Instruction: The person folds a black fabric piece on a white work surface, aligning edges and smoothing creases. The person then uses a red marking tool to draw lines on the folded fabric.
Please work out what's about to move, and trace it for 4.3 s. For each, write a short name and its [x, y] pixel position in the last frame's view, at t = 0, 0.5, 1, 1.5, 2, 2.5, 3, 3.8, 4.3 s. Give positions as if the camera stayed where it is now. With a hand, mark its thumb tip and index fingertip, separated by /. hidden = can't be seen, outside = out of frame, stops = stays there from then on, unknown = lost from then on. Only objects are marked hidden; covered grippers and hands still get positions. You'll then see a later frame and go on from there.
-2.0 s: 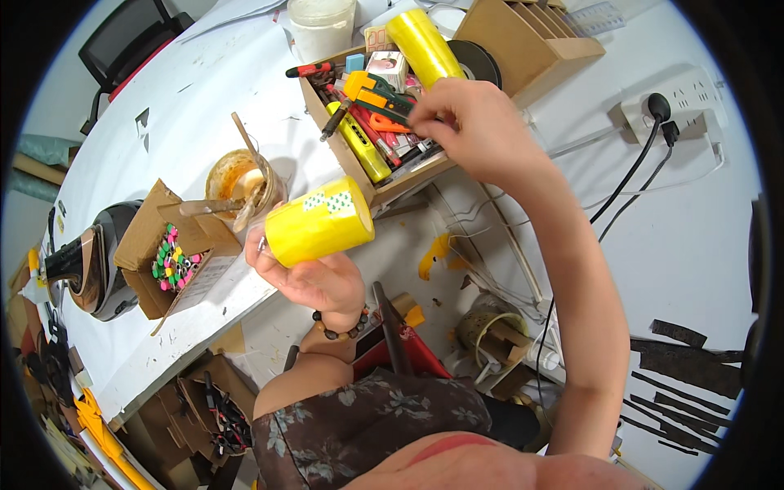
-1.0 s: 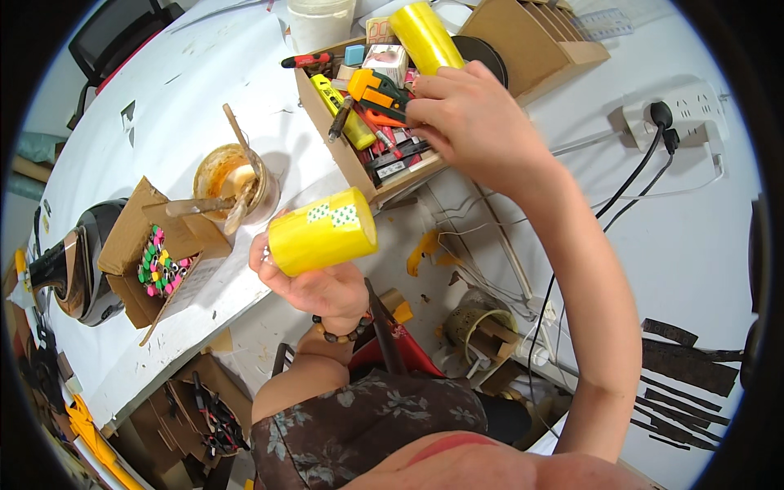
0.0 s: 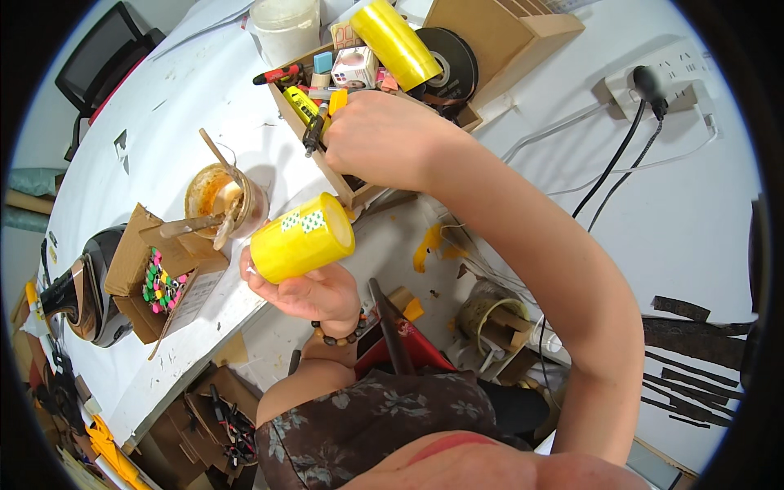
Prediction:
yellow tape roll: [301, 238] [303, 223] [358, 129] [349, 100] stops
yellow and green cutter: [339, 102] [361, 100] [361, 100] hidden hidden hidden hidden hidden hidden
thin red marking pen: hidden hidden [545, 153] [571, 366] [552, 427] outside outside outside outside
left hand: [274, 290]/[256, 245] [274, 279]/[258, 236] [355, 142]/[318, 117] [572, 352]/[578, 352] [566, 416]/[557, 404] outside outside outside outside
right hand: [363, 157]/[364, 158] [372, 157]/[359, 144] [569, 146]/[554, 139] [568, 373]/[565, 367] [552, 438]/[549, 435] outside outside outside outside

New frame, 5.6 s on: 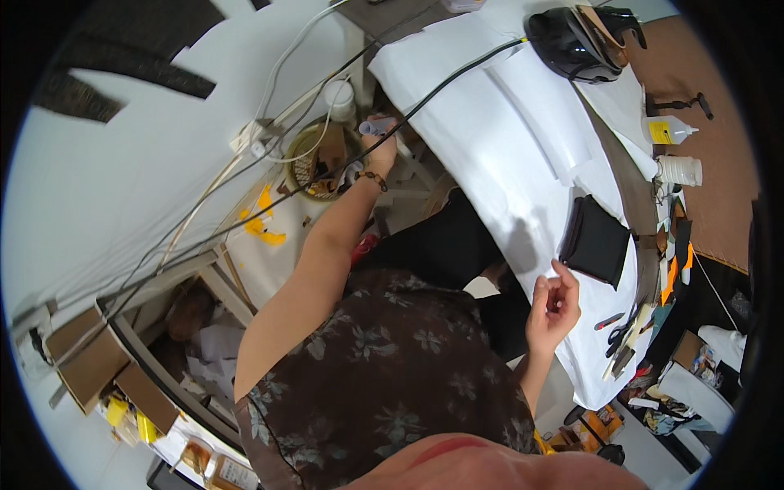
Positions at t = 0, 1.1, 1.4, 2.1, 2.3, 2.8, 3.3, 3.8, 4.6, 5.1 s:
black scrap strip: [627, 362] [627, 362] [627, 362] [641, 372] [659, 346] [471, 247] hidden hidden hidden hidden
large white paper sheet: [637, 364] [637, 364] [637, 364] [637, 364] [637, 364] [637, 364] [637, 364] [631, 350] [484, 401] [493, 369]
left hand: [388, 120]/[384, 116] [398, 112]/[397, 106] [401, 111]/[399, 105] [399, 117]/[398, 112] [402, 125]/[401, 120] [405, 205]/[408, 186] [313, 188]/[299, 165] [551, 311]/[566, 303] [565, 317]/[572, 320] [549, 345]/[551, 350]
right hand: [541, 276]/[553, 262] [612, 382]/[613, 382] [610, 385]/[611, 388] [632, 387]/[629, 392] [649, 361]/[647, 364] [525, 284]/[528, 272] [634, 347]/[636, 343] [627, 346]/[621, 355] [479, 415]/[472, 417] [490, 388]/[485, 387]

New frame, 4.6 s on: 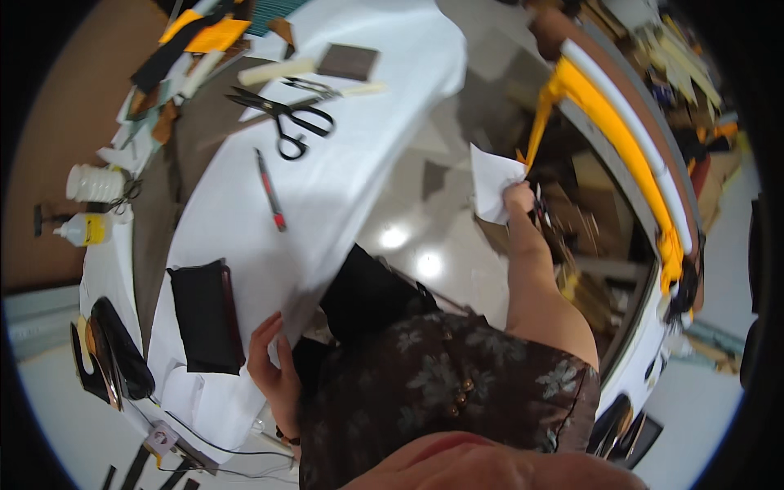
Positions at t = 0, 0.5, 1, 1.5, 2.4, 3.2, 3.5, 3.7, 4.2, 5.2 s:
large white paper sheet: [495, 183] [440, 209] [485, 66] outside outside outside outside outside [367, 11] [325, 20]
left hand: [280, 337]/[280, 320] [323, 325]/[329, 312] [321, 318]/[324, 307] [275, 310]/[276, 300] [257, 306]/[262, 298] [260, 304]/[263, 294] [265, 301]/[267, 291] [265, 305]/[266, 295] [269, 316]/[271, 304] [231, 378]/[224, 374]
right hand: [516, 182]/[520, 187] [470, 199]/[471, 202] [534, 61]/[530, 67] outside outside outside outside outside [382, 18]/[370, 9] [266, 226]/[245, 231]

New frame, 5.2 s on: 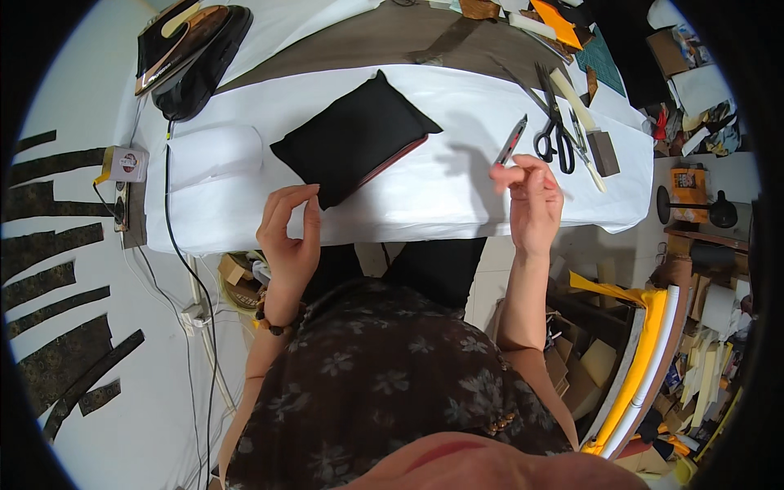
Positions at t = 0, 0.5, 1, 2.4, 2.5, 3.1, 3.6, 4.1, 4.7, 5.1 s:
thin red marking pen: [514, 175] [353, 127] [313, 117] [282, 145] [260, 151] [283, 182] [338, 126] [324, 131] [322, 134] [330, 140]
small white paper piece: [217, 168] [217, 168] [217, 168] [275, 207] [281, 199] [278, 204] [243, 178] stops
folded black fabric piece: [355, 138] [346, 150] [338, 150] [321, 151] [321, 151] [321, 151] [321, 151] [329, 148] [337, 148] [337, 147]
left hand: [311, 202]/[315, 192] [344, 217]/[268, 139] [332, 212]/[274, 149] [234, 186]/[226, 178] [238, 183]/[225, 172] [249, 195]/[240, 179] [275, 174]/[260, 157] [339, 216]/[271, 140] [344, 208]/[281, 138] [345, 207]/[278, 136]
right hand: [537, 175]/[511, 153] [361, 121]/[352, 125] [310, 118]/[304, 116] [255, 148]/[263, 142] [245, 159]/[252, 154] [272, 191]/[276, 188] [323, 128]/[325, 131] [308, 138]/[313, 137] [308, 141]/[313, 143] [314, 149]/[321, 151]

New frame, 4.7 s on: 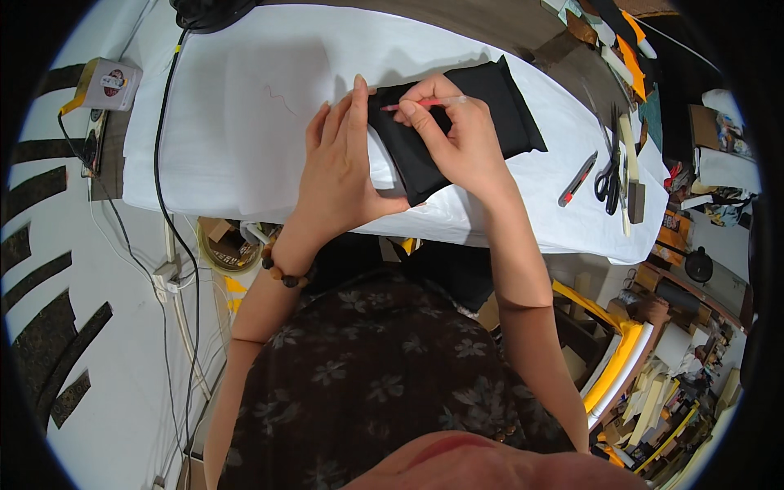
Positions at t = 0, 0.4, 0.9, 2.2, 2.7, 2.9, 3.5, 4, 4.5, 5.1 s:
thin red marking pen: [426, 103] [434, 115] [418, 99] [424, 97] [423, 97] [423, 98] [431, 92] [435, 96] [452, 98] [428, 114]
right hand: [406, 106]/[407, 108] [412, 118]/[415, 122] [398, 103]/[402, 104] [406, 97]/[398, 93] [404, 99]/[399, 95] [405, 98]/[400, 94] [414, 93]/[408, 87] [416, 100]/[411, 95] [439, 96]/[441, 92] [424, 108]/[419, 108]

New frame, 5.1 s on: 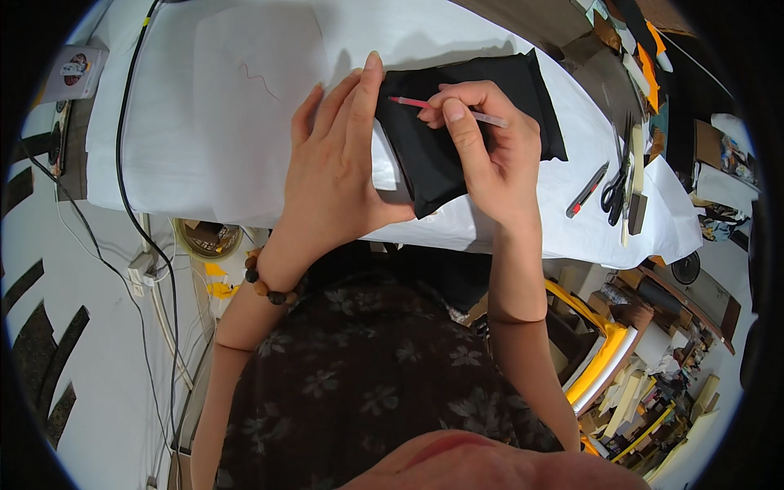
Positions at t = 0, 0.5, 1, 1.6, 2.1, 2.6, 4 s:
thin red marking pen: [447, 110] [445, 106] [439, 95] [442, 99] [476, 74] [530, 57] [534, 28]
folded black fabric piece: [461, 131] [463, 130] [463, 131] [461, 132] [463, 132] [457, 101] [403, 162]
left hand: [420, 189]/[373, 59] [420, 189]/[372, 56] [417, 192]/[369, 53] [423, 193]/[367, 54] [412, 189]/[365, 47] [378, 143]/[352, 36] [366, 105]/[323, 38]
right hand: [443, 102]/[436, 101] [441, 100]/[430, 96] [444, 90]/[430, 83] [445, 89]/[429, 86] [502, 74]/[476, 60] [513, 79]/[510, 67] [499, 50]/[505, 46]

